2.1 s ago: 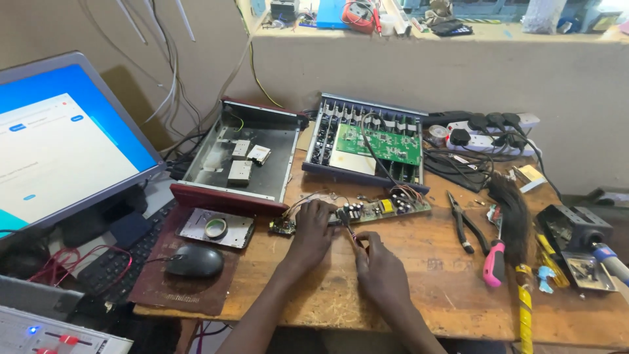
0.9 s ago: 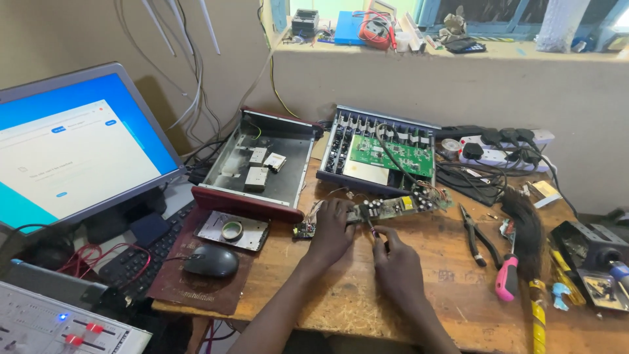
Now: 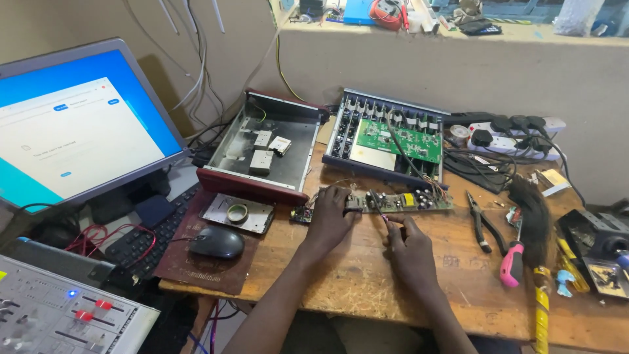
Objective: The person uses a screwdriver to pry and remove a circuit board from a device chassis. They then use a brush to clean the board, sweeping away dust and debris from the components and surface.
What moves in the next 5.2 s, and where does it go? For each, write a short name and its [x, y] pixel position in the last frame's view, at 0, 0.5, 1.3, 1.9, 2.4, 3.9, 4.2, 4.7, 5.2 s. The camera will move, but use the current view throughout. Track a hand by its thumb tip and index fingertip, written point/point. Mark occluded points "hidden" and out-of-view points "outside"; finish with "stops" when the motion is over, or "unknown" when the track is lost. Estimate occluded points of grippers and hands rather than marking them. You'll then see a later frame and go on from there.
pink and black toothbrush: [389, 225] [377, 226] [391, 235] [396, 227] [393, 214] [396, 213] [404, 238] [372, 234] [379, 225]
left hand: [359, 213]/[350, 192] [355, 216]/[350, 196] [354, 215]/[351, 194] [352, 213]/[350, 194] [353, 213]/[350, 194] [355, 215]/[351, 195] [352, 215]/[350, 194] [356, 225]/[351, 202] [356, 226]/[349, 200]
right hand: [389, 225]/[383, 220] [381, 222]/[378, 216] [392, 237]/[389, 235] [395, 223]/[393, 224] [390, 219]/[391, 221] [397, 222]/[397, 222] [405, 234]/[402, 232] [371, 238]/[370, 236] [380, 224]/[378, 225]

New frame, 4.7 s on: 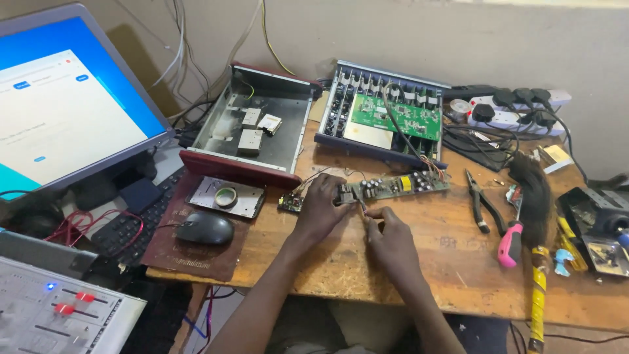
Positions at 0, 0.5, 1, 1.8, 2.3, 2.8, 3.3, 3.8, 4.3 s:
long narrow green circuit board: [387, 187] [387, 187] [389, 186] [385, 188] [385, 187] [385, 187] [377, 183] [379, 188] [376, 195]
pink and black toothbrush: [368, 216] [372, 209] [361, 204] [349, 215] [352, 213] [361, 215] [424, 221] [445, 222] [374, 234]
left hand: [351, 207]/[345, 184] [351, 208]/[343, 182] [343, 208]/[338, 181] [343, 207]/[331, 172] [340, 206]/[333, 174] [343, 208]/[335, 177] [334, 207]/[340, 182] [329, 180]/[328, 194] [321, 184]/[326, 209]
right hand: [367, 221]/[365, 219] [375, 207]/[374, 207] [362, 200]/[359, 198] [356, 220]/[351, 217] [358, 216]/[357, 217] [362, 219]/[361, 216] [418, 217]/[419, 212] [433, 221]/[435, 214] [365, 240]/[362, 232]

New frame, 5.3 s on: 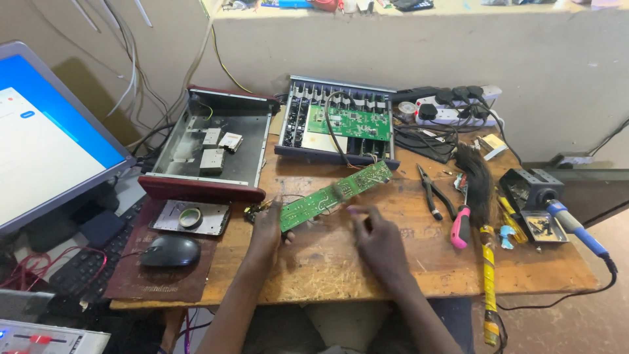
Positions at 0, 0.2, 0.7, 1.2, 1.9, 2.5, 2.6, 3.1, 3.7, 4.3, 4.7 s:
long narrow green circuit board: [334, 196] [335, 195] [341, 199] [334, 189] [334, 182] [336, 183] [336, 184] [341, 184] [342, 184] [344, 187] [339, 184]
pink and black toothbrush: [355, 213] [395, 208] [381, 235] stops
long-haired brush with yellow handle: [486, 232] [486, 232] [488, 237] [377, 232] [421, 221] [455, 213] [518, 224] [494, 232] [432, 257] [369, 239] [455, 255]
left hand: [279, 194]/[291, 203] [283, 195]/[299, 207] [314, 227]/[308, 203] [309, 209]/[299, 182] [304, 200]/[282, 172] [306, 202]/[289, 177] stops
right hand: [354, 219]/[351, 213] [395, 220]/[396, 215] [478, 219]/[500, 216] [382, 219]/[375, 211] [395, 227]/[427, 177] [444, 189]/[421, 220] [511, 177]/[497, 149] [484, 186]/[486, 159] [424, 237]/[444, 209] [373, 228]/[366, 222] [438, 230]/[480, 217]

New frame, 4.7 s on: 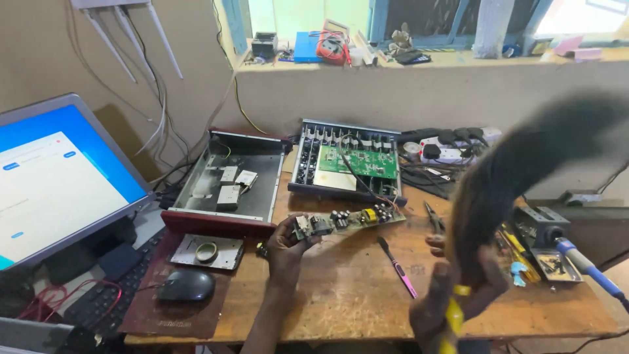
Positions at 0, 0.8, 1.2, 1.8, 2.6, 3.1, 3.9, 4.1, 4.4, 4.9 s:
long-haired brush with yellow handle: [460, 291] [435, 267] [417, 259] [420, 264] [390, 265] [398, 265] [493, 261] [414, 261] [501, 270] [542, 285]
right hand: [443, 266]/[482, 254] [421, 247]/[399, 247] [390, 248]/[389, 273] [407, 244]/[383, 254] [375, 269]/[365, 257] [382, 259]/[364, 263] [474, 253]/[482, 232] [397, 252]/[391, 274] [481, 250]/[493, 227] [533, 252]/[537, 224]

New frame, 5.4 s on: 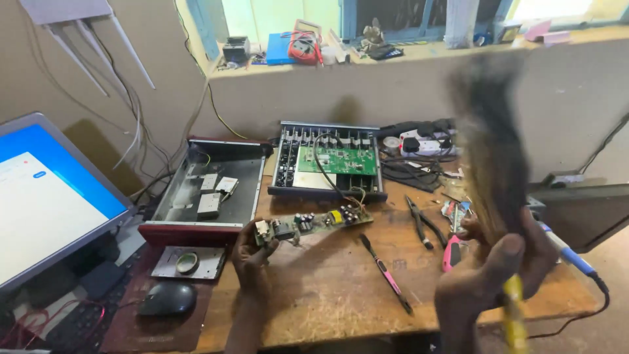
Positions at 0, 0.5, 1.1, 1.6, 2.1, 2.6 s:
long-haired brush with yellow handle: [511, 275] [535, 276] [439, 247] [342, 327] [434, 244] [474, 263]
right hand: [496, 235]/[500, 212] [524, 231]/[528, 213] [427, 235]/[432, 216] [327, 332]/[330, 321] [421, 249]/[429, 235] [444, 238]/[457, 239]

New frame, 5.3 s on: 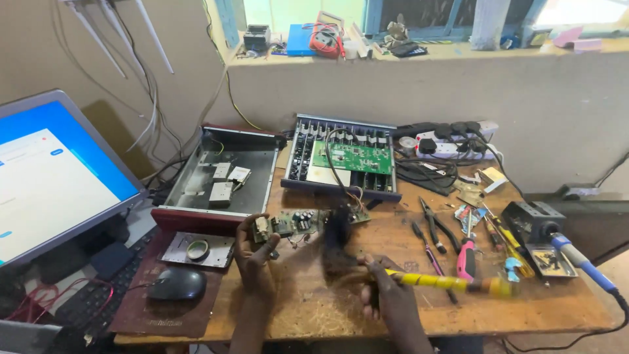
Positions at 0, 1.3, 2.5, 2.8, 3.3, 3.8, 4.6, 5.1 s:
long narrow green circuit board: [311, 221] [325, 218] [315, 222] [317, 220] [319, 222] [316, 220] [301, 243] [302, 239]
long-haired brush with yellow handle: [385, 274] [361, 262] [397, 245] [387, 252] [398, 261] [413, 263] [481, 266] [498, 287]
left hand: [280, 240]/[261, 219] [293, 247]/[275, 223] [288, 244]/[271, 222] [288, 242]/[270, 222] [287, 236]/[273, 218] [281, 242]/[267, 220] [263, 266]/[254, 252] [274, 273]/[258, 259]
right hand: [387, 258]/[375, 254] [366, 245]/[347, 236] [379, 233]/[375, 220] [375, 240]/[364, 228] [420, 244]/[405, 247] [416, 255]/[414, 245] [477, 265]/[473, 234] [475, 256]/[472, 227]

